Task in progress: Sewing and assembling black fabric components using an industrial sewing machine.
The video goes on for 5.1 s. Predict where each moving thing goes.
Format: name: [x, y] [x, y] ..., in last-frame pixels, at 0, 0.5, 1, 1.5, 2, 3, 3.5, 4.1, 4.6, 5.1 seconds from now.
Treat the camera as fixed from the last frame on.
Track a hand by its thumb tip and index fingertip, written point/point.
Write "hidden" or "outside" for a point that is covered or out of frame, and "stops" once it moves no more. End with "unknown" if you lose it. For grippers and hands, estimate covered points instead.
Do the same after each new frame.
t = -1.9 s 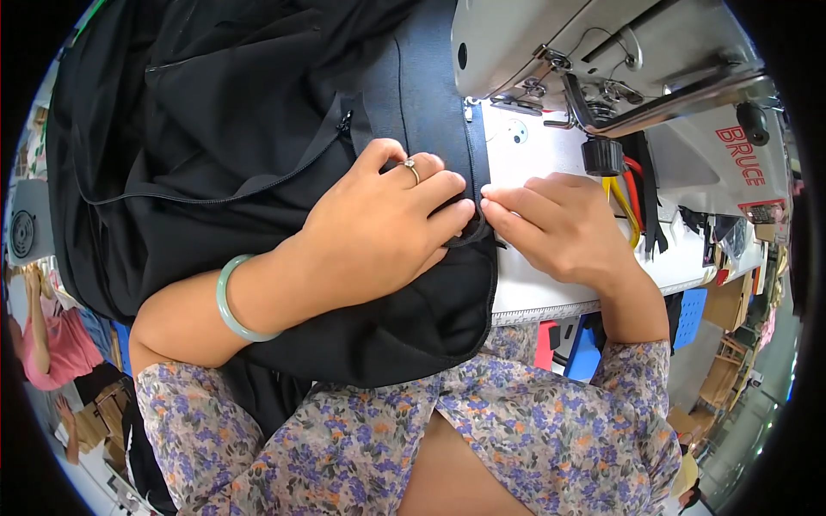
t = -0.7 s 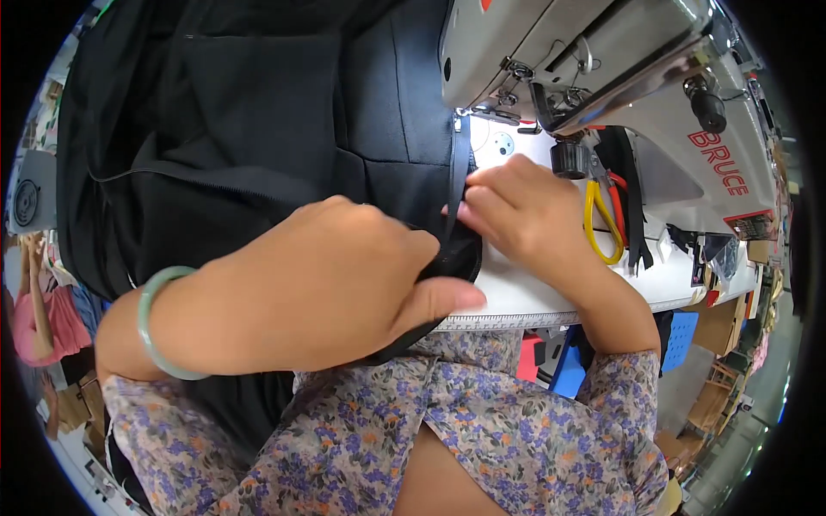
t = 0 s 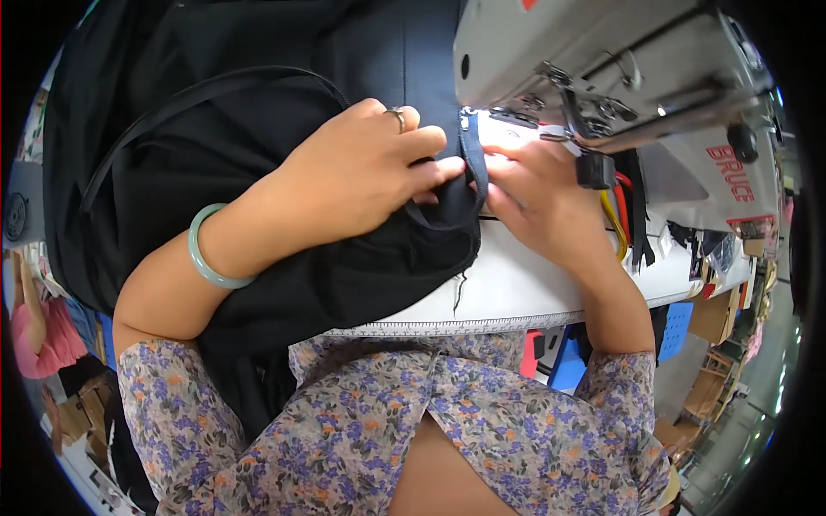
black hooded jacket: [284, 135] [269, 146] [270, 145] [272, 129] [297, 165] [337, 92] [331, 130] [355, 138] [328, 128] [341, 125]
long black zipper: [452, 227] [450, 237] [449, 235] [445, 185] [423, 147] [404, 43] [404, 43] [375, 38] [385, 29] [385, 29]
left hand: [429, 195]/[448, 171] [423, 203]/[450, 181] [428, 197]/[450, 177] [423, 163]/[447, 154] [406, 85]/[422, 68] [303, 173]/[312, 153] [351, 256]/[336, 224] [230, 84]/[228, 86] [430, 153]/[442, 138] [437, 159]/[477, 163]
right hand: [499, 190]/[488, 166] [490, 198]/[478, 182] [493, 216]/[481, 199] [485, 193]/[470, 177] [472, 166]/[476, 159] [423, 156]/[442, 142] [418, 188]/[440, 179] [413, 256]/[408, 232] [432, 275]/[425, 263] [442, 301]/[432, 284]

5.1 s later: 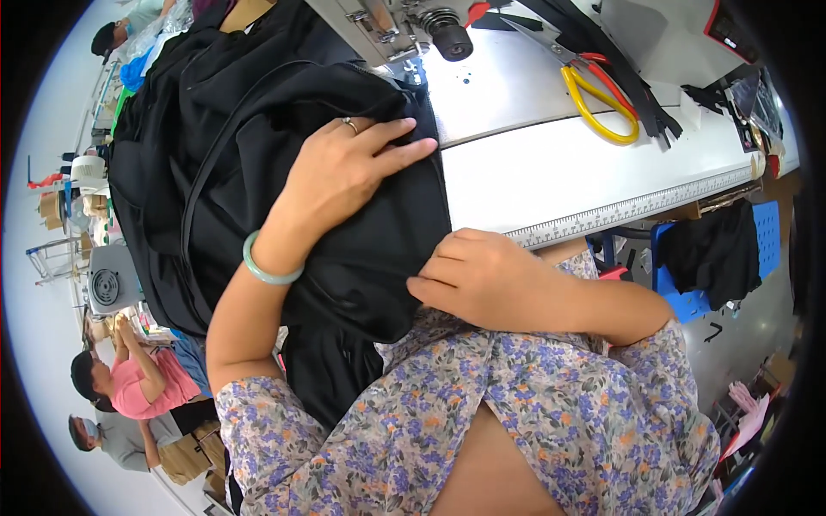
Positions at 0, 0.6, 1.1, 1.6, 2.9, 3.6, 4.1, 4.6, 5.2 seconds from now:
black hooded jacket: [271, 181] [257, 203] [275, 187] [289, 171] [317, 175] [299, 171] [296, 146] [310, 143] [307, 155]
long black zipper: [258, 90] [223, 152] [214, 156] [439, 133] [484, 168] [479, 190] [475, 162] [482, 127] [484, 127]
scissors with red and yellow handles: [590, 84] [590, 84] [590, 84] [590, 84] [590, 84] [590, 84] [590, 84] [579, 105] [572, 120]
left hand: [383, 157]/[423, 140] [417, 163]/[439, 119] [418, 159]/[429, 137] [424, 157]/[432, 138] [429, 180]/[441, 167] [435, 178]/[446, 136] [428, 132]/[436, 118] [423, 136]/[442, 120] [415, 132]/[439, 117]
right hand: [442, 291]/[420, 277] [258, 145]/[247, 123] [267, 134]/[256, 95] [484, 192]/[456, 169] [500, 148]/[469, 137] [505, 180]/[474, 162] [493, 149]/[467, 137] [573, 93]/[560, 74] [581, 151]/[575, 115]

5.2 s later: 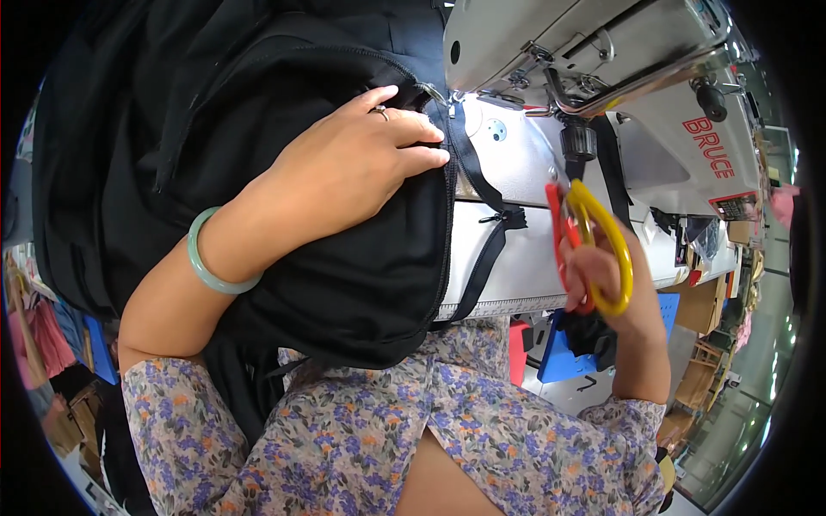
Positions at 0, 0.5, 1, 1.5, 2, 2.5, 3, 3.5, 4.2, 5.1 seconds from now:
black hooded jacket: [271, 135] [276, 139] [277, 137] [277, 129] [280, 119] [269, 119] [257, 95] [253, 113] [259, 128] [258, 126]
long black zipper: [483, 187] [470, 142] [471, 140] [485, 184] [470, 215] [473, 209] [469, 180] [457, 208] [442, 217] [448, 217]
scissors with red and yellow handles: [578, 226] [521, 240] [517, 235] [590, 189] [613, 181] stops
left hand: [409, 163]/[440, 156] [415, 167]/[446, 156] [410, 167]/[442, 157] [409, 168]/[443, 156] [424, 191]/[452, 152] [426, 185]/[441, 159] [415, 141]/[433, 118] [400, 186]/[421, 133] [410, 208]/[436, 152] [425, 188]/[435, 117]
right hand: [569, 252]/[562, 206] [548, 234]/[504, 263] [531, 228]/[495, 227] [584, 199]/[569, 164] [491, 206]/[469, 180] [489, 197]/[469, 176] [479, 163]/[453, 135] [473, 197]/[454, 177] [476, 173]/[458, 159] [480, 168]/[460, 162]

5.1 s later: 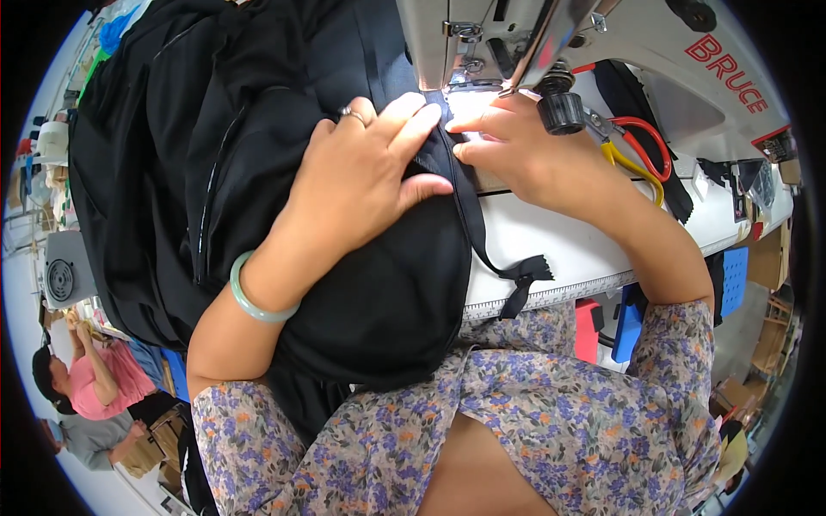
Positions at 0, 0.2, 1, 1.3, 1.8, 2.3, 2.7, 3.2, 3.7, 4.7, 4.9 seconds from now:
black hooded jacket: [271, 174] [266, 176] [271, 167] [278, 168] [274, 163] [276, 168] [277, 169] [280, 162] [275, 164] [279, 154] [281, 160]
long black zipper: [471, 213] [480, 202] [478, 198] [479, 206] [476, 203] [483, 197] [487, 188] [493, 182] [494, 192] [503, 209] [501, 212]
left hand: [441, 190]/[432, 118] [452, 167]/[423, 100] [421, 144]/[435, 117] [419, 171]/[456, 136] [406, 173]/[447, 146] [410, 165]/[449, 141] [405, 159]/[446, 136] [409, 151]/[451, 130] [417, 169]/[452, 149] [430, 183]/[449, 164] [437, 183]/[449, 165]
right hand: [495, 155]/[471, 155] [493, 157]/[476, 151] [503, 157]/[476, 147] [506, 157]/[482, 144] [502, 137]/[478, 129] [500, 122]/[481, 108] [498, 121]/[479, 107] [488, 122]/[497, 105] [507, 171]/[485, 156] [515, 197]/[486, 178] [517, 198]/[487, 183]

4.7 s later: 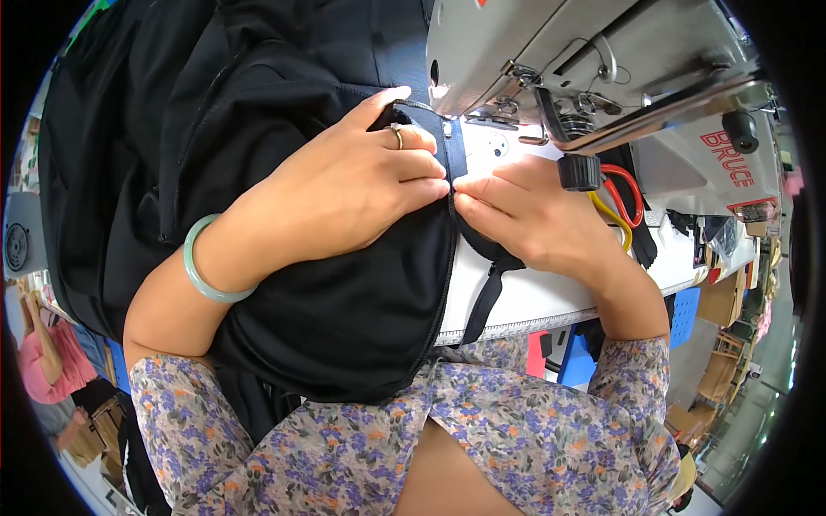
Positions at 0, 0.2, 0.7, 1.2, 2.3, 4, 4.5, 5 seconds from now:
black hooded jacket: [265, 142] [264, 149] [259, 127] [253, 114] [235, 203] [291, 194] [295, 225] [280, 201]
long black zipper: [474, 235] [472, 244] [472, 220] [469, 191] [286, 46] stops
left hand: [415, 200]/[436, 184] [423, 201]/[436, 184] [418, 167]/[437, 163] [408, 108]/[410, 84] [284, 276]/[335, 246] [332, 33]/[326, 40] [289, 155]/[292, 93] [304, 369]/[288, 344]
right hand: [493, 225]/[469, 204] [495, 227]/[469, 208] [491, 197]/[469, 179] [488, 168]/[464, 151] [341, 173]/[288, 161] [358, 346]/[357, 319] [408, 302]/[424, 311] [424, 292]/[427, 293]

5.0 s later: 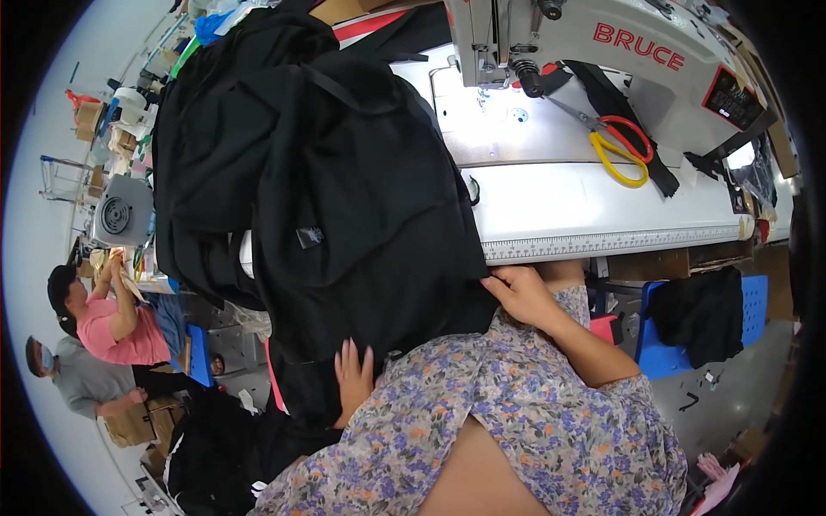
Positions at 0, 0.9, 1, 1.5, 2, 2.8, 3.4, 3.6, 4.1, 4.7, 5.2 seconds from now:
black hooded jacket: [355, 219] [372, 220] [372, 220] [393, 222] [393, 219] [377, 221] [387, 205] [383, 206] [384, 242] [334, 198] [371, 207]
long black zipper: [333, 88] [333, 88] [333, 88] [398, 125] [424, 132] [434, 175] [451, 176] [453, 178] [405, 145] [410, 171] [404, 199]
left hand: [380, 371]/[366, 346] [253, 158]/[274, 143] [408, 126]/[387, 129] [384, 91]/[389, 102] [410, 102]/[420, 123] [386, 82]/[392, 78] [393, 92]/[401, 80] [377, 82]/[401, 78] [350, 42]/[367, 45] [424, 235]/[408, 206] [387, 228]/[387, 229]
right hand: [484, 279]/[488, 282] [510, 225]/[508, 208] [478, 191]/[476, 167] [469, 189]/[457, 158] [441, 136]/[424, 100] [486, 163]/[486, 151] [410, 106]/[386, 94] [412, 101]/[406, 95] [438, 199]/[432, 191] [425, 315]/[415, 292] [690, 146]/[696, 149]

